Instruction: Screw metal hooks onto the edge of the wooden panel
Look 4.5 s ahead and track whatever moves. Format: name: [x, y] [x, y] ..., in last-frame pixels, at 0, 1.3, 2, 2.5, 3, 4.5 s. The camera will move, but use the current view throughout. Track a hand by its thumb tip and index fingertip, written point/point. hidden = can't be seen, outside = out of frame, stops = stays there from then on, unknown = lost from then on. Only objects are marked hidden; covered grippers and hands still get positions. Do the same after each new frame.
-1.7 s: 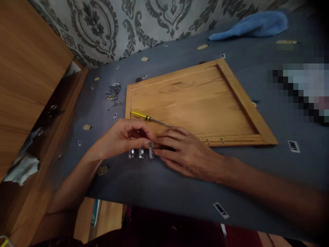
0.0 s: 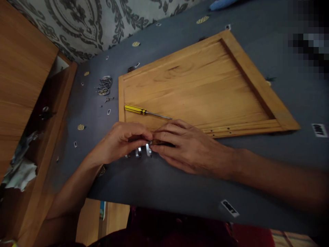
left hand: [150, 141]/[152, 140] [152, 161]/[151, 132] [151, 156]/[150, 132] [152, 157]/[149, 132] [153, 158]/[149, 132] [154, 158]/[150, 141]
right hand: [160, 152]/[151, 149] [159, 157]/[151, 151] [160, 157]/[153, 150] [159, 150]/[146, 144] [158, 152]/[144, 144] [159, 151]/[150, 148]

